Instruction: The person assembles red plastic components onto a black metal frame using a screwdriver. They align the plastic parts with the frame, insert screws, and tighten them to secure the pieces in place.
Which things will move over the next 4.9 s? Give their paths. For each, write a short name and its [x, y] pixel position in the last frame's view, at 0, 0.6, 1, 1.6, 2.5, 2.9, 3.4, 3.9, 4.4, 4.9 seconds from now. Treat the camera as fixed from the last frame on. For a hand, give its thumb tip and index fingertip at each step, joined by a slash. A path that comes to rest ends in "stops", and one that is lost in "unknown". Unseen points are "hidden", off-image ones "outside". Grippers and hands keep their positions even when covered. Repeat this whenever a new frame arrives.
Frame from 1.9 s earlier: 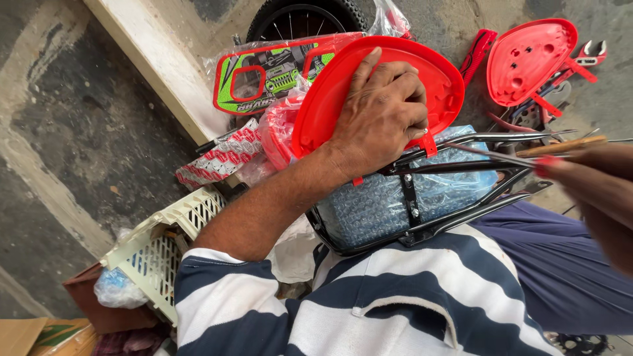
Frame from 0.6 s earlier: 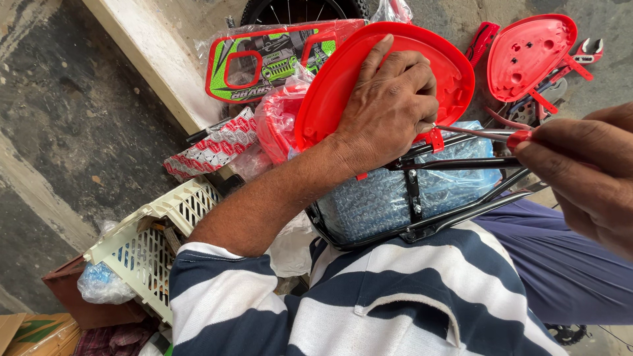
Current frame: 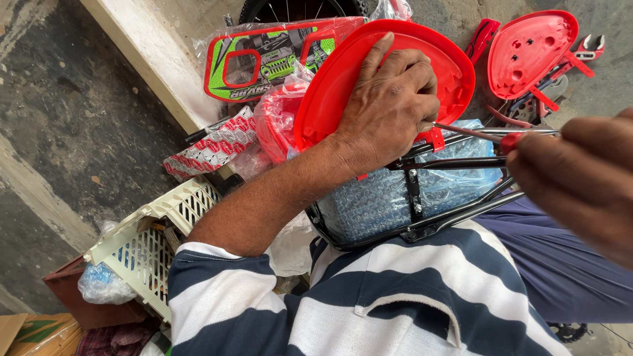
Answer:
red-handled screwdriver: [509, 142] [509, 145] [487, 151] [520, 159] [531, 223] [518, 236] [535, 238] [519, 242] [522, 242] [513, 239]
red plastic side guard: [381, 87] [385, 88] [384, 93] [409, 103] [409, 139] [404, 157] [414, 168] stops
black metal carrier frame with wrapped seat: [410, 190] [413, 190] [411, 192] [417, 198] [421, 206] [448, 213] [461, 206] [451, 209] stops
left hand: [432, 125]/[426, 121] [427, 117]/[428, 121] [426, 116]/[425, 123] [369, 73]/[369, 63] [507, 38]/[520, 117] [468, 35]/[513, 105] [472, 38]/[519, 109] [475, 41]/[519, 113] [477, 40]/[519, 111] [481, 44]/[518, 117]
right hand: [559, 176]/[515, 152] [516, 156]/[523, 141] [510, 170]/[509, 150] [534, 195]/[516, 166] [530, 254]/[527, 228] [516, 256]/[521, 240] [528, 257]/[535, 230] [509, 257]/[515, 230] [522, 257]/[521, 236] [517, 259]/[515, 235]

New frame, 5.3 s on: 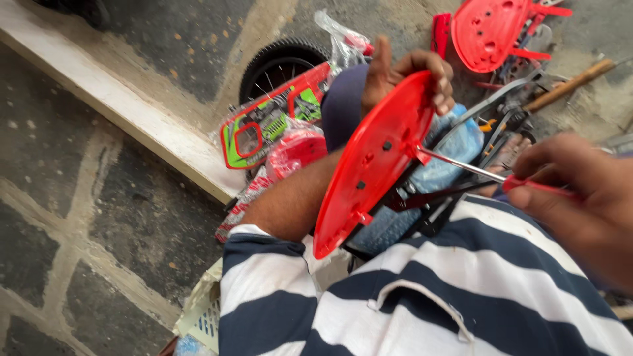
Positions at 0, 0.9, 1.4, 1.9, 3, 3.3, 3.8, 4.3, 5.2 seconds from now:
red-handled screwdriver: [512, 183] [505, 181] [513, 186] [514, 181] [514, 175] [508, 177] [495, 182] [504, 182] [528, 137]
red plastic side guard: [374, 163] [376, 165] [375, 167] [375, 165] [378, 160] [376, 159] [375, 165] [375, 163] [347, 103]
black metal carrier frame with wrapped seat: [423, 183] [428, 183] [426, 185] [425, 184] [425, 178] [423, 179] [418, 187] [421, 187] [405, 167]
left hand: [374, 41]/[435, 76] [379, 43]/[440, 77] [375, 44]/[435, 79] [374, 39]/[436, 73] [375, 38]/[433, 75] [375, 42]/[433, 77] [378, 47]/[431, 81] [380, 51]/[432, 85] [380, 214]/[370, 210]
right hand: [531, 202]/[521, 184] [527, 217]/[515, 192] [520, 204]/[518, 201] [519, 202]/[521, 172] [519, 193]/[518, 180] [519, 196]/[510, 188] [505, 204]/[506, 181] [496, 196]/[506, 182] [527, 113]/[529, 106]

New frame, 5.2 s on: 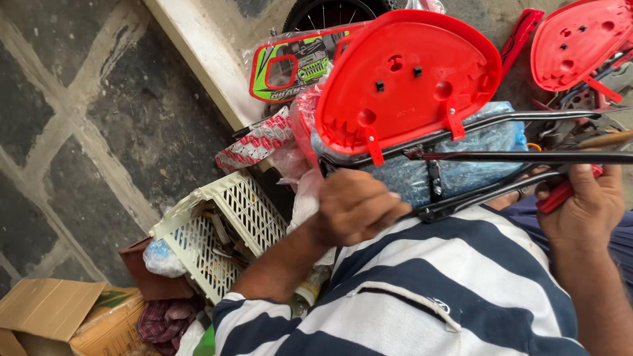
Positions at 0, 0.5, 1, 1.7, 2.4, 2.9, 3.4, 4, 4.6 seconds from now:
red-handled screwdriver: [566, 190] [584, 166] [542, 163] [504, 161] stops
red plastic side guard: [408, 81] [391, 86] outside outside outside outside outside outside outside
red plastic side guard: [584, 44] [584, 44] [584, 44] [600, 60] [628, 50] [545, 223] [482, 193] [435, 151] [458, 149]
black metal carrier frame with wrapped seat: [433, 170] [449, 155] [439, 67] [440, 75] [430, 66] [435, 57] [418, 53] [415, 45] [427, 48]
left hand: [401, 206]/[393, 199] [445, 221]/[443, 181] [426, 125]/[422, 112] [416, 136]/[403, 128] [396, 133]/[400, 112] [381, 122]/[390, 97] [373, 120]/[384, 94] [378, 93]/[363, 51] [381, 135]/[402, 96]
right hand: [575, 166]/[581, 160] [566, 148]/[573, 145] [520, 103]/[528, 107] [528, 101]/[569, 79] outside [621, 146]/[609, 136] [546, 130]/[539, 114] [504, 98]/[502, 83] [522, 80]/[517, 71]

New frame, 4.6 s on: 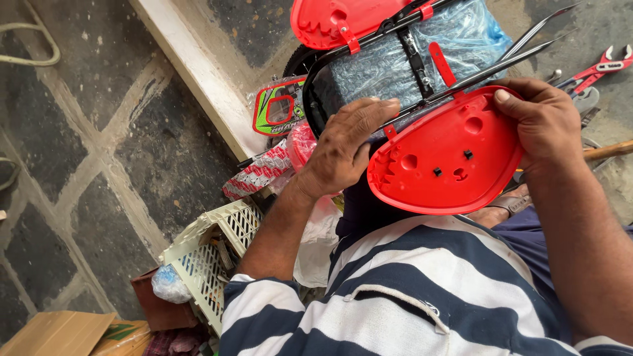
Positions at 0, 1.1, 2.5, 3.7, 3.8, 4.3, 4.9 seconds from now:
red plastic side guard: [351, 17] [395, 8] [354, 16] [352, 32] [354, 33] hidden hidden
red plastic side guard: [447, 153] [455, 152] [475, 141] [443, 170] [443, 171] [451, 173] [450, 179]
black metal carrier frame with wrapped seat: [410, 64] [442, 67] [421, 57] [392, 70] [389, 70] [375, 81] [378, 83]
left hand: [375, 145]/[391, 106] [385, 137]/[387, 120] [420, 138]/[430, 122] [404, 144]/[414, 124] [403, 143]/[411, 123] [404, 136]/[407, 121] [409, 142]/[406, 138]
right hand: [500, 92]/[495, 84] [579, 112]/[574, 117] [524, 140]/[521, 126] [428, 137]/[428, 130] [431, 138]/[431, 131] [442, 137]/[442, 129] [433, 141]/[438, 135]

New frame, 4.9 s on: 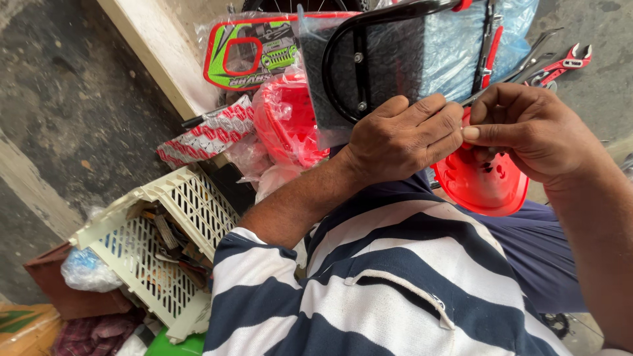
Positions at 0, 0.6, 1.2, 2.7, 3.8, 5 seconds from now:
red plastic side guard: [482, 170] [506, 164] [499, 171] [491, 178] stops
black metal carrier frame with wrapped seat: [430, 54] [473, 61] [471, 64] [459, 60] stops
left hand: [458, 129]/[453, 125] [441, 134]/[453, 119] [428, 148]/[439, 136] [441, 142]/[449, 134] stops
right hand: [470, 128]/[474, 121] [604, 130]/[605, 124] [495, 135]/[503, 120] [538, 114]/[565, 78] [535, 105]/[618, 18] [525, 125]/[626, 28]

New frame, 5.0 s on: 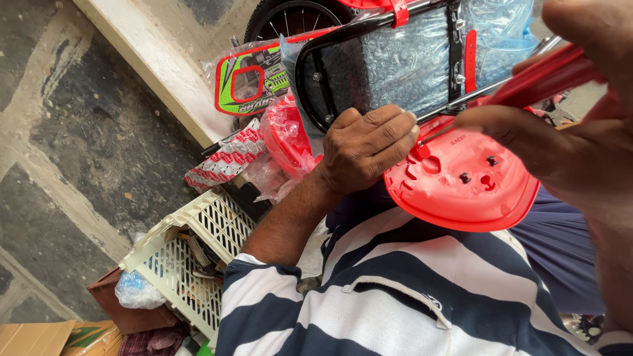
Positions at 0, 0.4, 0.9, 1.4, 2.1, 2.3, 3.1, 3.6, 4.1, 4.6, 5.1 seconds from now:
red-handled screwdriver: [519, 91] [529, 91] [518, 78] [517, 78] [516, 87] [528, 77] [539, 78] [528, 79] [533, 77] [510, 95] [526, 78]
red plastic side guard: [381, 5] [379, 4] [377, 2] [377, 1] [380, 3] [385, 4] [386, 2] [384, 1] [391, 0] outside outside
red plastic side guard: [463, 175] [464, 173] [465, 172] [466, 169] [463, 170] [461, 172] [464, 168] [464, 169] [471, 165] [464, 171] [466, 168]
right hand: [476, 119]/[545, 10] [485, 112]/[543, 23] [500, 111]/[562, 19] [498, 105]/[558, 6] [479, 105]/outside [478, 93]/outside [491, 99]/[561, 15] [500, 99]/[565, 15] [521, 87]/[538, 34] [517, 90]/[512, 45] [533, 79]/[561, 21]

